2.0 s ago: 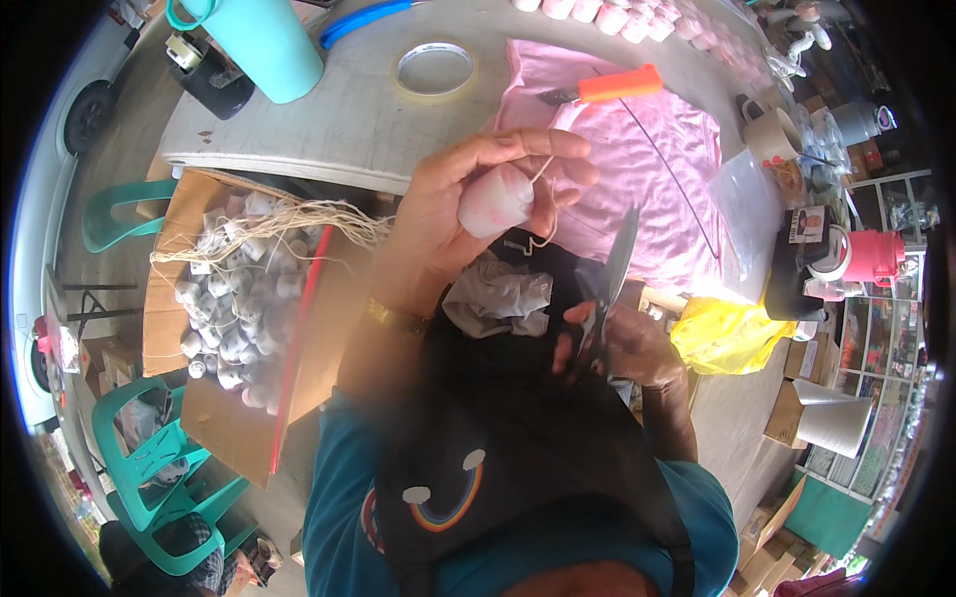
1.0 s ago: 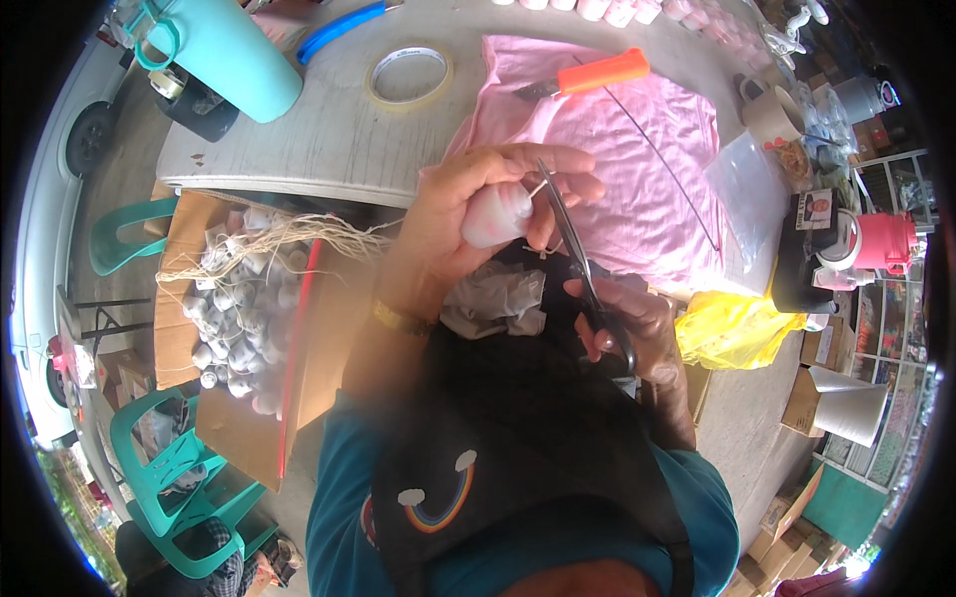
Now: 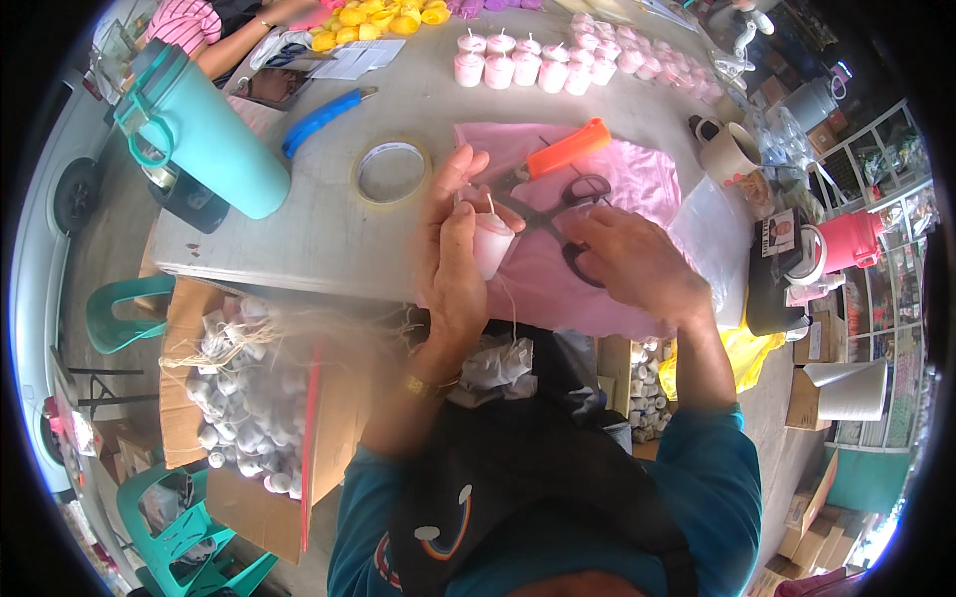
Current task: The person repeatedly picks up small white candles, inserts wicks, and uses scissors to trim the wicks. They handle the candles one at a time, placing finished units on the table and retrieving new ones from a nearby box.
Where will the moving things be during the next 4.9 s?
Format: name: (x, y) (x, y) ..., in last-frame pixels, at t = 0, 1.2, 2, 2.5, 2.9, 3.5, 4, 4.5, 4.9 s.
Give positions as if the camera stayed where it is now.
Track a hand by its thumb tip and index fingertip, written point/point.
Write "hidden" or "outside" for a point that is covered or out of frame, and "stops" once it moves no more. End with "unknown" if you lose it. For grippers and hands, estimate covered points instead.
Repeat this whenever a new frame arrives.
small pinkish-white candle: (488, 243) (615, 77) (612, 91) stops
length of wick string: (508, 298) (479, 296) (486, 303) hidden hidden hidden (543, 384) (551, 408) (551, 429)
left hand: (459, 205)/(471, 152) (449, 264)/(460, 241) (490, 296)/(495, 260) (479, 316)/(487, 280) (459, 508)/(479, 445) outside (213, 353)/(217, 331) (248, 418)/(246, 404) (269, 427)/(238, 409)
right hand: (595, 259)/(571, 228) (603, 84)/(614, 68) (523, 276)/(489, 243) (480, 326)/(469, 317) (498, 331)/(485, 326) (511, 339)/(502, 333) (608, 332)/(593, 323) (577, 349)/(564, 350) (577, 374)/(567, 373)

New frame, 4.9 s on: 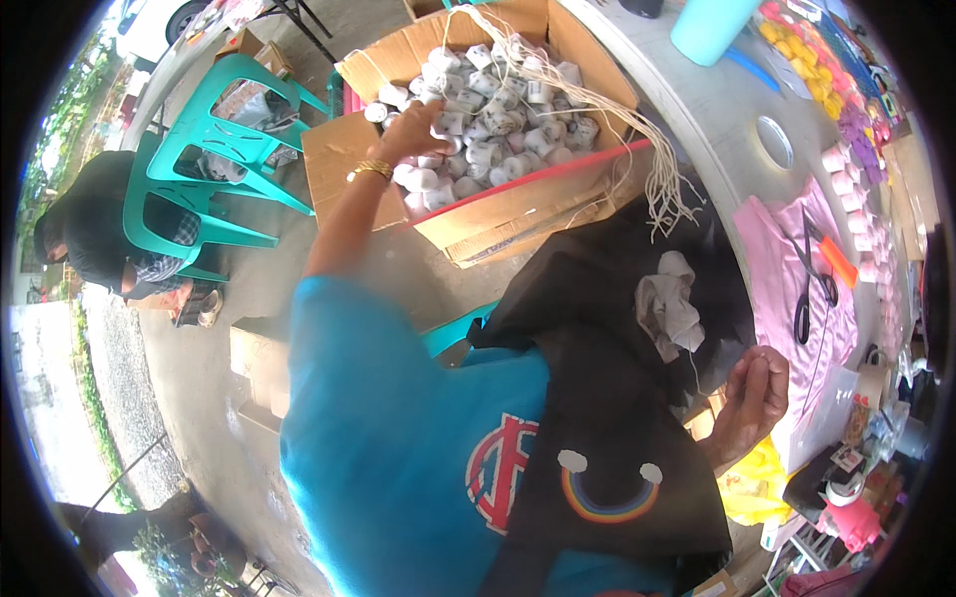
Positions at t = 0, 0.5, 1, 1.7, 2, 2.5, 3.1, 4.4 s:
small white candle with pink spot: hidden (430, 125) (497, 139) (707, 221) (726, 237) (755, 264) (785, 296) (736, 279)
crumpled white rag: (669, 306) (666, 300) (652, 294) (769, 323) (746, 301) (796, 309) (786, 332) (786, 304)
left hand: (448, 146)/(441, 109) (427, 142)/(437, 113) (410, 130)/(402, 119) (707, 215)/(710, 196) (711, 292)/(726, 266) (808, 261)/(799, 224) (762, 313)/(818, 277) (752, 289)/(776, 257)
right hand: (758, 361)/(755, 353) (648, 325)/(664, 291) (641, 322)/(662, 289) (743, 337)/(802, 302) (715, 309)/(783, 282) (771, 311)/(816, 282) (794, 309)/(803, 287) (771, 273)/(801, 266)

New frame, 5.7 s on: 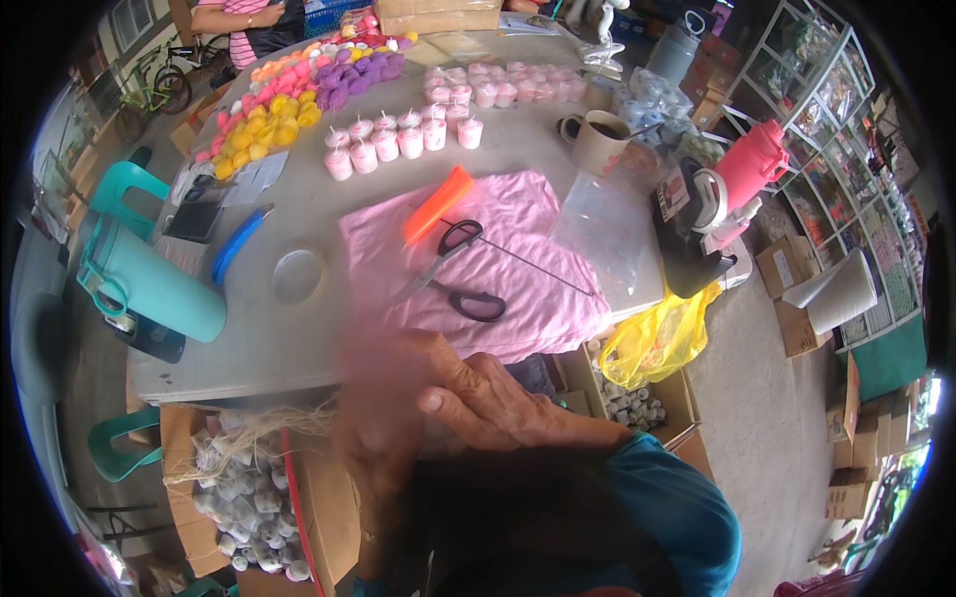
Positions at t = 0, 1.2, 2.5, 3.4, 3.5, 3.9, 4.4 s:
small white candle with pink spot: hidden (379, 394) (421, 373) (432, 363) (425, 361) (435, 362) (435, 367)
length of wick string: hidden hidden (449, 391) (470, 344) (466, 340) (484, 396) (480, 348)
left hand: (414, 420)/(395, 401) (414, 367)/(412, 364) (430, 373)/(423, 337) (462, 387)/(425, 334) (463, 385)/(424, 333) (469, 387)/(434, 334) (470, 392)/(437, 336)
right hand: (429, 413)/(417, 363) (450, 372)/(445, 359) (448, 361)/(437, 357) (480, 347)/(468, 336) (480, 348)/(467, 338) (479, 357)/(477, 336) (477, 343)/(482, 330)

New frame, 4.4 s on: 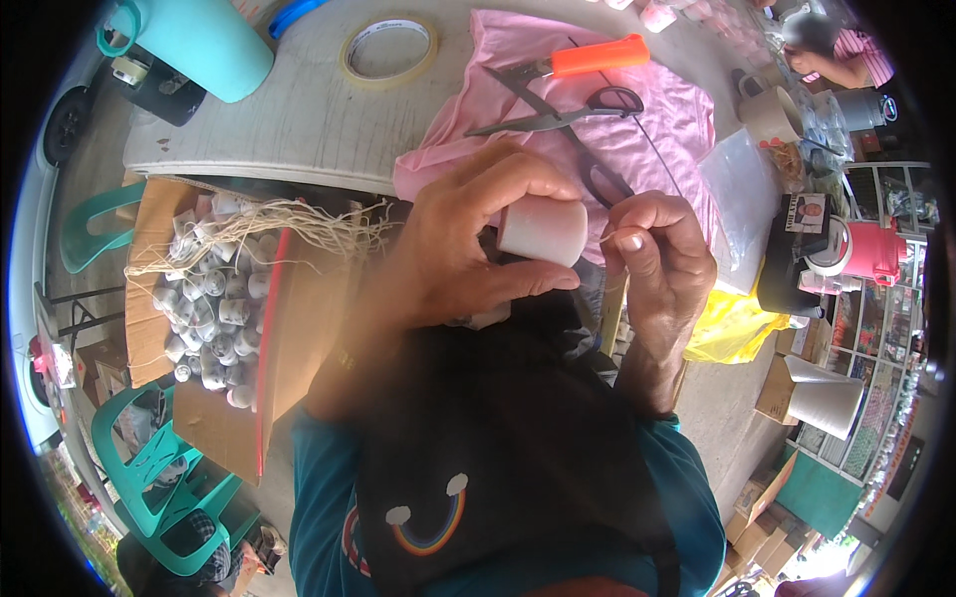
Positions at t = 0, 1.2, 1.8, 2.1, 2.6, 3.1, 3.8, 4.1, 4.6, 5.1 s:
small white candle with pink spot: (542, 231) (538, 217) (513, 220) (504, 216) (513, 224) (540, 199) (508, 235) (482, 250) (493, 241) (506, 231)
length of wick string: (606, 239) (587, 219) hidden hidden hidden (542, 259) (546, 194) (555, 203) (570, 218) (565, 212)
left hand: (567, 284)/(570, 196) (562, 265)/(574, 186) (525, 254)/(534, 151) (510, 249)/(522, 149) (526, 246)/(503, 119) (551, 208)/(563, 147) (517, 212)/(524, 211) (481, 217)/(497, 211) (548, 233)/(550, 217) (548, 218)/(557, 198)
right hand: (608, 232)/(619, 220) (587, 237)/(596, 222) (558, 241)/(579, 213) (562, 242)/(575, 208) (543, 254)/(567, 211) (600, 226)/(617, 202) (564, 191)/(572, 178) (559, 207)/(576, 198) (561, 225)/(576, 205) (562, 221)/(582, 181)

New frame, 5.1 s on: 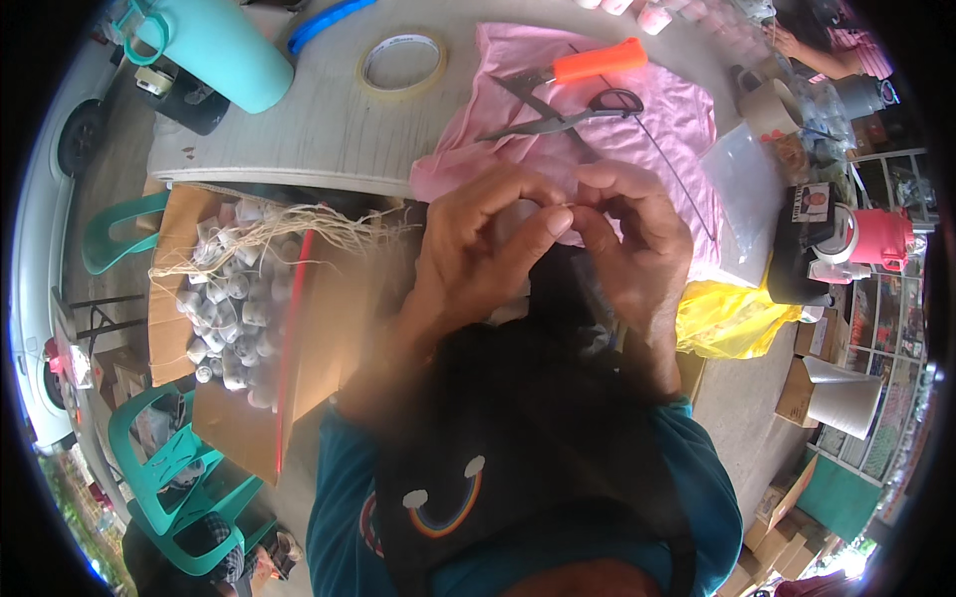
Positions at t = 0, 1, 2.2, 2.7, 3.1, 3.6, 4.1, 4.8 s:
small white candle with pink spot: (515, 224) (492, 252) hidden hidden (494, 220) (495, 220) (492, 221) (487, 223)
length of wick string: (569, 206) (547, 197) (566, 219) (568, 210) (562, 189) (554, 193) (550, 198) (544, 205)
left hand: (552, 210)/(562, 193) (524, 206)/(542, 204) (562, 226)/(557, 211) (550, 219)/(555, 204) (546, 199)/(543, 184) (546, 205)/(538, 199) (536, 198)/(535, 184) (533, 205)/(527, 196)
right hand: (568, 216)/(584, 176) (569, 214)/(575, 195) (569, 210)/(578, 207) (578, 195)/(574, 201) (548, 215)/(580, 182) (561, 197)/(569, 185) (556, 192)/(559, 177) (555, 196)/(558, 181)

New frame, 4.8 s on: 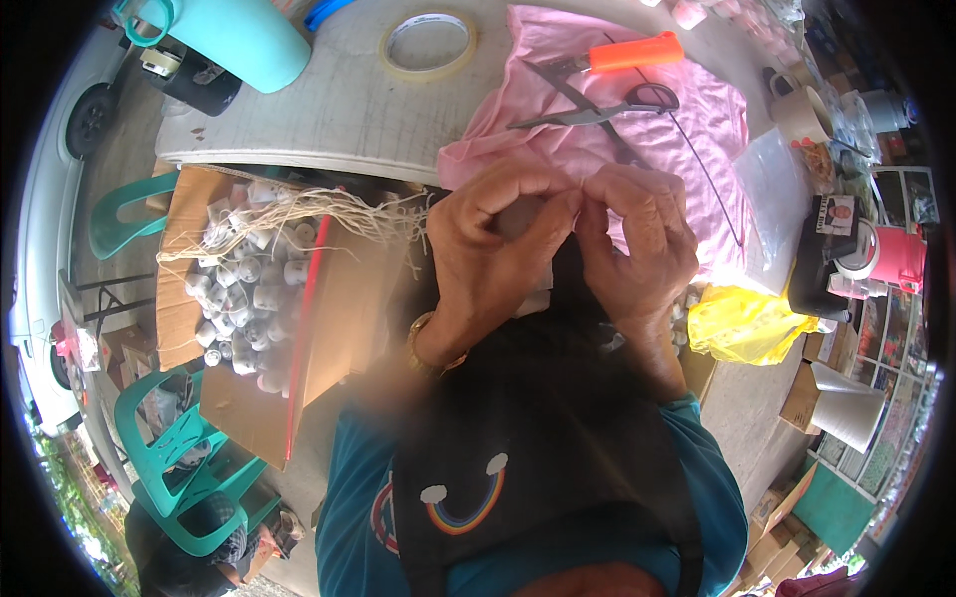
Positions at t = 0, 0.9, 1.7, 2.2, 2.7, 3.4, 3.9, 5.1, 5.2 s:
small white candle with pink spot: (518, 218) hidden hidden (544, 212) (455, 192) (566, 245) (563, 254) (439, 238) (480, 239)
length of wick string: (580, 201) (621, 206) (576, 165) (546, 141) (561, 214) (665, 238) (663, 228) (518, 187) (536, 175)
left hand: (568, 202)/(563, 191) (563, 228)/(567, 221) (520, 207)/(544, 200) (600, 242)/(553, 110) (490, 201)/(500, 164) (628, 288)/(618, 253) (619, 295)/(608, 258) (479, 245)/(482, 211) (529, 266)/(513, 212)
right hand: (589, 192)/(597, 178) (630, 204)/(640, 180) (615, 210)/(624, 197) (532, 246)/(522, 196) (644, 243)/(595, 241) (689, 223)/(684, 246) (694, 235)/(660, 249) (625, 120)/(616, 87) (624, 135)/(615, 100)

